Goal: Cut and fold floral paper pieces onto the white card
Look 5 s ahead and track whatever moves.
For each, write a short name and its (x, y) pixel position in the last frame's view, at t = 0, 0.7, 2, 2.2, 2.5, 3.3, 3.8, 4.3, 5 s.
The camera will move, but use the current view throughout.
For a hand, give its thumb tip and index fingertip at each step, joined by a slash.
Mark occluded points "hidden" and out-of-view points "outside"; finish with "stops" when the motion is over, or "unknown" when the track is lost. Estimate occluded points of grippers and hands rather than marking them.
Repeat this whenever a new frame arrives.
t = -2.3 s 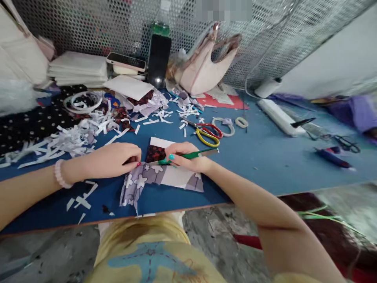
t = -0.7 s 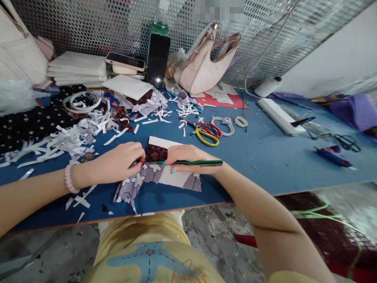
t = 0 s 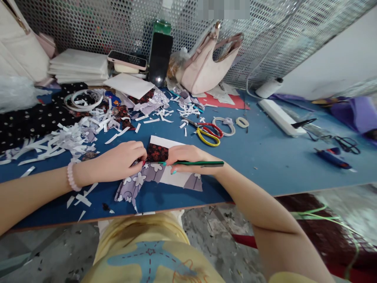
green craft knife: (190, 164) (190, 158) (184, 157) (182, 159) (184, 159) (184, 159) (195, 157) (204, 153) (191, 150)
left hand: (142, 161)/(142, 164) (142, 165)/(157, 156) (140, 160)/(142, 160) (138, 159)/(141, 160) (142, 157)/(141, 160) (140, 157)/(141, 157) stops
right hand: (171, 173)/(167, 171) (168, 168)/(166, 170) (168, 163)/(164, 164) (163, 165)/(162, 166) (164, 163)/(166, 168) (164, 163)/(166, 167) (175, 166)/(174, 167) (182, 165)/(186, 168) (176, 157)/(173, 159)

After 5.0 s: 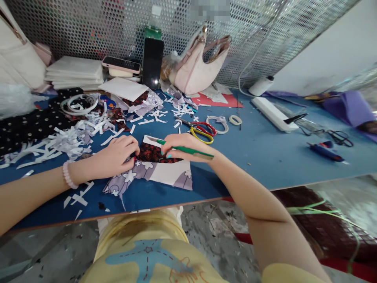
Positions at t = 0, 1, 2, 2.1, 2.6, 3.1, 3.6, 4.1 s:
white card with floral paper pieces: (154, 165) (159, 162) (167, 128) (167, 129) (156, 122) (145, 123) (143, 125) (150, 126)
green craft knife: (183, 149) (164, 146) (217, 114) (216, 115) (205, 121) (187, 146) stops
scissors with red and yellow handles: (198, 129) (198, 129) (198, 129) (198, 129) (198, 129) (198, 129) (190, 124) (189, 109)
left hand: (132, 157)/(136, 157) (135, 169)/(143, 164) (157, 101)/(159, 103) (154, 107)/(155, 106) (149, 85)/(146, 94) (138, 90)/(132, 99) (141, 90)/(133, 99) (144, 88)/(137, 93)
right hand: (167, 155)/(166, 157) (155, 153)/(148, 141) (195, 109)/(209, 97) (195, 109)/(209, 97) (185, 120)/(192, 110) (185, 129)/(169, 124) (194, 126)/(197, 123) (199, 114)/(193, 107)

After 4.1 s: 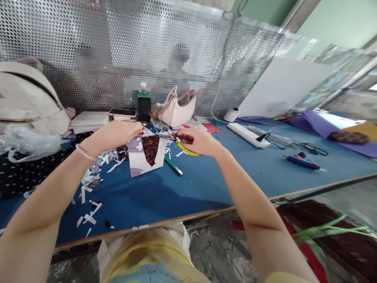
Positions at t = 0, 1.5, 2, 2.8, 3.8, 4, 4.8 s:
white card with floral paper pieces: (146, 154) (143, 168) (143, 158) stops
scissors with red and yellow handles: (178, 139) (150, 150) (148, 153) (140, 153) (133, 156) (132, 155) (128, 154)
right hand: (179, 144)/(175, 139) (166, 148)/(166, 144) (165, 149)/(170, 144) (159, 147)/(166, 143) (151, 152)/(162, 142) (152, 150)/(160, 140) (151, 148)/(158, 137)

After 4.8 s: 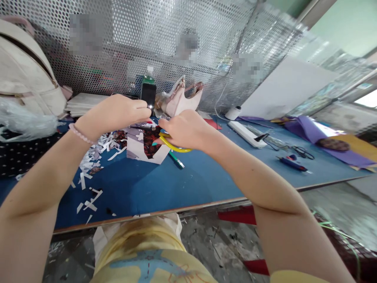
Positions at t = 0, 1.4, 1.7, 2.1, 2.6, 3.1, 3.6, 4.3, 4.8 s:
white card with floral paper pieces: (146, 145) (143, 144) (142, 144) (142, 143) (139, 139) (143, 142) (143, 147) (143, 148) (141, 159)
scissors with red and yellow handles: (163, 134) (154, 131) (151, 132) (151, 128) (170, 128) (173, 137) (170, 141) (170, 143) (169, 146)
left hand: (144, 116)/(139, 123) (145, 113)/(138, 114) (146, 114)/(138, 115) (132, 93)/(130, 102) (141, 123)/(136, 127) (150, 128)/(159, 116) (154, 127)/(158, 104) (151, 132)/(159, 118) (149, 140)/(162, 126)
right hand: (157, 137)/(164, 127) (143, 131)/(154, 125) (141, 129)/(151, 125) (144, 131)/(154, 125) (158, 124)/(171, 132) (165, 133)/(173, 141) (161, 137)/(168, 146) (160, 139)/(167, 147) (155, 145)/(165, 150)

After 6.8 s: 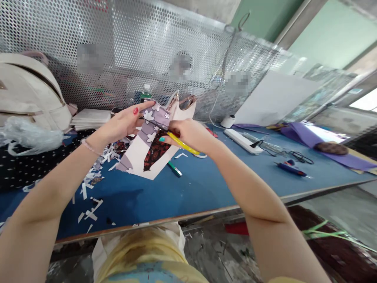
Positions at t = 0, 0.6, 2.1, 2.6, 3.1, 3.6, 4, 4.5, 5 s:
white card with floral paper pieces: (148, 147) (139, 157) (146, 163) stops
scissors with red and yellow handles: (172, 135) (168, 153) (175, 162) (175, 161) (173, 160) (174, 161) (174, 160) (177, 160) (190, 155)
left hand: (147, 111)/(153, 104) (149, 147)/(159, 132) (160, 152)/(171, 128) (157, 150)/(173, 139) (158, 150)/(174, 137) (159, 152)/(176, 140) (160, 153)/(178, 141) (164, 156)/(182, 145) (163, 155)/(162, 143)
right hand: (157, 139)/(174, 137) (157, 153)/(167, 157) (166, 162)/(172, 167) (166, 160)/(173, 164) (166, 160)/(170, 162) (164, 160)/(167, 158) (164, 160)/(169, 162) (168, 158)/(168, 159) (182, 160)/(188, 154)

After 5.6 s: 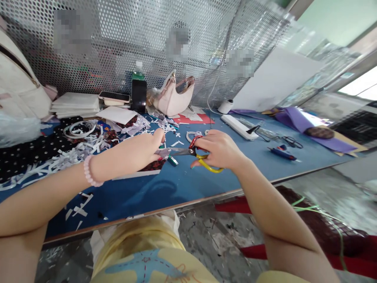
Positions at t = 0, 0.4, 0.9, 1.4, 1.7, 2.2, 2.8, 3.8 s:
scissors with red and yellow handles: (195, 153) (189, 150) stops
left hand: (160, 155)/(160, 146) (156, 157)/(156, 148) (156, 157)/(156, 148) (156, 156)/(156, 148) (156, 156)/(155, 149) (157, 156)/(155, 149) (162, 155)/(163, 150) (165, 146)/(164, 148)
right hand: (187, 160)/(198, 152) (182, 158)/(194, 151) (181, 159)/(192, 149) (179, 161)/(189, 147) (179, 159)/(191, 148) stops

